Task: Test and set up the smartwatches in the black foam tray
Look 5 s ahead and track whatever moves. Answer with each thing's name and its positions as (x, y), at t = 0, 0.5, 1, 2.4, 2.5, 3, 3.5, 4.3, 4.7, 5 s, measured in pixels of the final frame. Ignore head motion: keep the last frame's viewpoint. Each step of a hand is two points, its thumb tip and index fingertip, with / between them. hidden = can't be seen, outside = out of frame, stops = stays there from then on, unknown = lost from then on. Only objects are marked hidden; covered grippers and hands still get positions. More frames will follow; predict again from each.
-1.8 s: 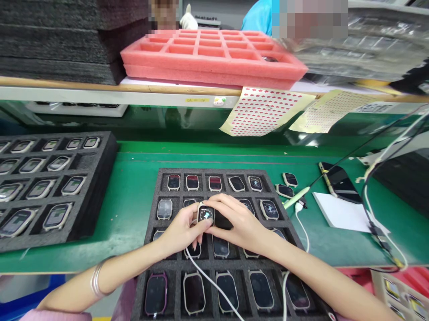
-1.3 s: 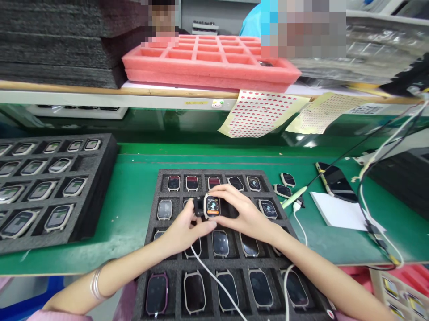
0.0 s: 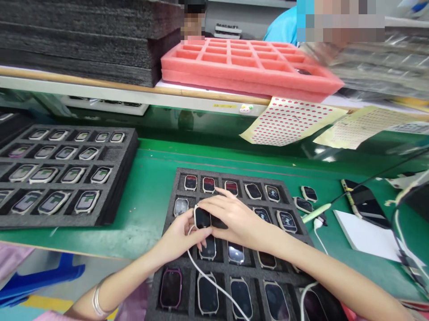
silver square smartwatch: (202, 218) (200, 223) (201, 225) (207, 210) hidden hidden hidden hidden (206, 192) (206, 192)
silver square smartwatch: (181, 207) (181, 207) (181, 207) (181, 207) (181, 207) (183, 204) (185, 204) (175, 223) (174, 223) (178, 217)
left hand: (213, 229)/(210, 218) (208, 225)/(205, 226) (209, 226)/(208, 225) (177, 232)/(174, 221) (178, 231)/(175, 221) (179, 227)/(175, 212) (182, 231)/(177, 213) (185, 227)/(185, 220) (183, 223)/(183, 222) (186, 219)/(185, 221)
right hand: (209, 226)/(197, 213) (203, 233)/(195, 220) (201, 241)/(196, 221) (196, 215)/(190, 202) (186, 215)/(184, 203) (188, 207)/(183, 198) (187, 211)/(188, 202) (176, 235)/(168, 220) (184, 250)/(177, 214) (223, 305)/(194, 270)

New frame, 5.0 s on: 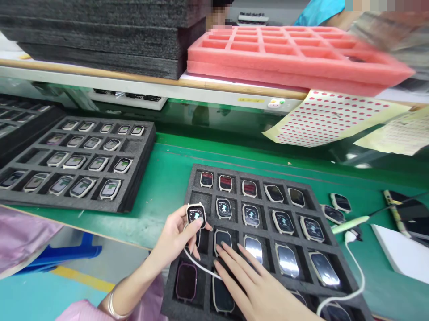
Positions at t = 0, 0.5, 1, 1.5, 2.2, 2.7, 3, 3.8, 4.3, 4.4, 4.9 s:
black charging dock with white cable: hidden hidden hidden hidden (209, 246) (178, 215) hidden hidden hidden (192, 219) (185, 216)
black foam tray of smartwatches: (255, 247) (255, 224) stops
silver square smartwatch: (196, 215) (207, 219) (203, 215) (206, 215) (200, 188) stops
silver square smartwatch: (196, 239) (196, 239) (196, 239) (196, 239) (196, 239) (204, 201) (201, 228) (203, 231) (203, 229) (208, 216) (196, 215)
left hand: (204, 218)/(202, 220) (215, 223)/(213, 220) (213, 223)/(209, 216) (218, 228)/(212, 211) (223, 277)/(220, 247) (192, 226)/(190, 219) (212, 240)/(209, 221) (212, 232)/(210, 232) (211, 231)/(208, 227) (208, 228)/(202, 222) (199, 221)/(194, 217)
right hand: (238, 310)/(209, 269) (238, 287)/(218, 233) (207, 232)/(200, 212) (206, 225)/(201, 206) (199, 223)/(201, 211) (205, 213)/(202, 199) (211, 236)/(199, 215) (205, 246)/(201, 223) (206, 239)/(201, 219) (208, 227)/(204, 208) (219, 225)/(217, 215)

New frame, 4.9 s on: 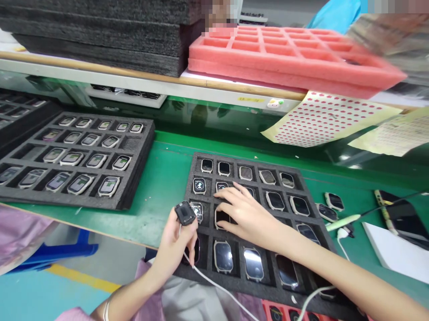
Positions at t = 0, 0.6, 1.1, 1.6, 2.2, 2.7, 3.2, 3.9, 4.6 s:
black charging dock with white cable: (185, 213) (207, 222) hidden hidden hidden (206, 224) (221, 228) hidden hidden
silver square smartwatch: (223, 218) (228, 216) (212, 227) (211, 232) (212, 234) (226, 220) (230, 218) stops
silver square smartwatch: hidden hidden hidden hidden hidden hidden (252, 226) (228, 245) (229, 247)
left hand: (199, 218)/(193, 214) (219, 236)/(214, 226) (223, 232)/(219, 223) (221, 233)/(217, 228) (222, 234)/(220, 225) (222, 235)/(215, 220) (237, 247)/(231, 234) (241, 256)/(236, 238) (241, 247)/(233, 243)
right hand: (217, 222)/(216, 212) (231, 223)/(226, 208) (214, 236)/(206, 221) (210, 247)/(204, 224) (210, 248)/(206, 228) (228, 230)/(221, 208) (254, 234)/(248, 220) (233, 255)/(223, 232) (230, 257)/(222, 235)

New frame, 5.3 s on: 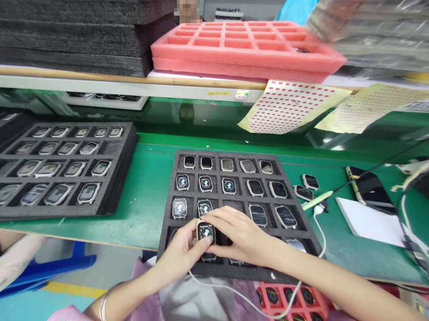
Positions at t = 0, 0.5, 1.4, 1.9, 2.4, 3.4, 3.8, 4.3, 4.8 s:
black charging dock with white cable: hidden (208, 232) (221, 227) (220, 230) hidden hidden hidden (220, 238) (249, 256)
silver square smartwatch: (206, 234) (232, 211) (231, 202) stops
silver square smartwatch: (258, 215) (256, 214) (253, 212) (240, 235) (221, 230) (221, 238) (221, 238) (252, 217) (258, 202)
left hand: (213, 235)/(215, 224) (224, 252)/(219, 239) (234, 237)/(231, 232) (234, 253)/(231, 231) (232, 237)/(226, 231) (230, 241)/(231, 233) (230, 243)/(231, 233) (236, 263)/(230, 240) (266, 272)/(258, 260)
right hand: (207, 245)/(201, 222) (234, 218)/(228, 199) (254, 219)/(248, 204) (244, 247)/(235, 220) (223, 239)/(217, 224) (220, 251)/(214, 226) (220, 253)/(215, 226) (248, 230)/(244, 207) (293, 227)/(280, 210)

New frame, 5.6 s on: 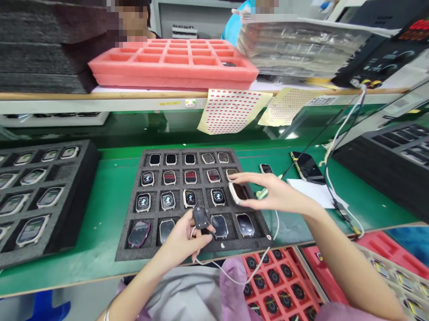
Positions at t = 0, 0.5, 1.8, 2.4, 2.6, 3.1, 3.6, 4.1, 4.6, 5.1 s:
black charging dock with white cable: (201, 218) hidden (204, 228) (205, 230) (207, 231) (207, 229) hidden hidden hidden (207, 231)
silver square smartwatch: (238, 192) (199, 219) (216, 219) (238, 195) stops
silver square smartwatch: (245, 225) (245, 225) (245, 225) (245, 225) (246, 220) (234, 228) (198, 223) (194, 227) (197, 230) (245, 224)
left hand: (215, 233)/(209, 219) (207, 220)/(207, 218) (216, 244)/(213, 228) (214, 249)/(214, 235) (216, 247)/(217, 235) (214, 253)/(217, 230) (212, 231)/(212, 223) (209, 233)/(210, 223) (210, 236)/(212, 225) (219, 251)/(215, 238)
right hand: (239, 205)/(229, 189) (204, 229)/(195, 213) (221, 224)/(212, 207) (254, 221)/(245, 211) (249, 233)/(238, 216) (238, 244)/(228, 221) (204, 236)/(197, 221) (202, 241)/(196, 222) (202, 247)/(197, 223) (248, 236)/(241, 217)

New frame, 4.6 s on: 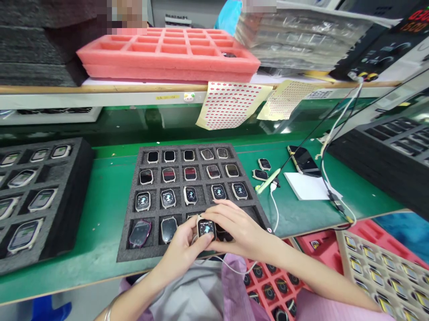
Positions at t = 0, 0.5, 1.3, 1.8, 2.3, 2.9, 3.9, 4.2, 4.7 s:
black charging dock with white cable: hidden (210, 228) (205, 222) (202, 216) (201, 216) (202, 217) hidden hidden hidden
silver square smartwatch: (206, 230) (252, 221) hidden hidden hidden (243, 217) stops
silver square smartwatch: (222, 222) (222, 222) (222, 222) (220, 214) (223, 226) (229, 221) (202, 225) stops
left hand: (214, 232)/(215, 221) (223, 247)/(219, 234) (217, 238)/(213, 221) (216, 237)/(210, 218) (215, 235)/(210, 214) (216, 237)/(211, 219) (210, 226)/(212, 217) stops
right hand: (206, 244)/(201, 220) (251, 231)/(243, 212) (224, 231)/(217, 216) (227, 222)/(222, 215) (225, 231)/(224, 228) (226, 234)/(224, 215) (201, 232)/(194, 215) (201, 237)/(194, 214) (202, 237)/(195, 213)

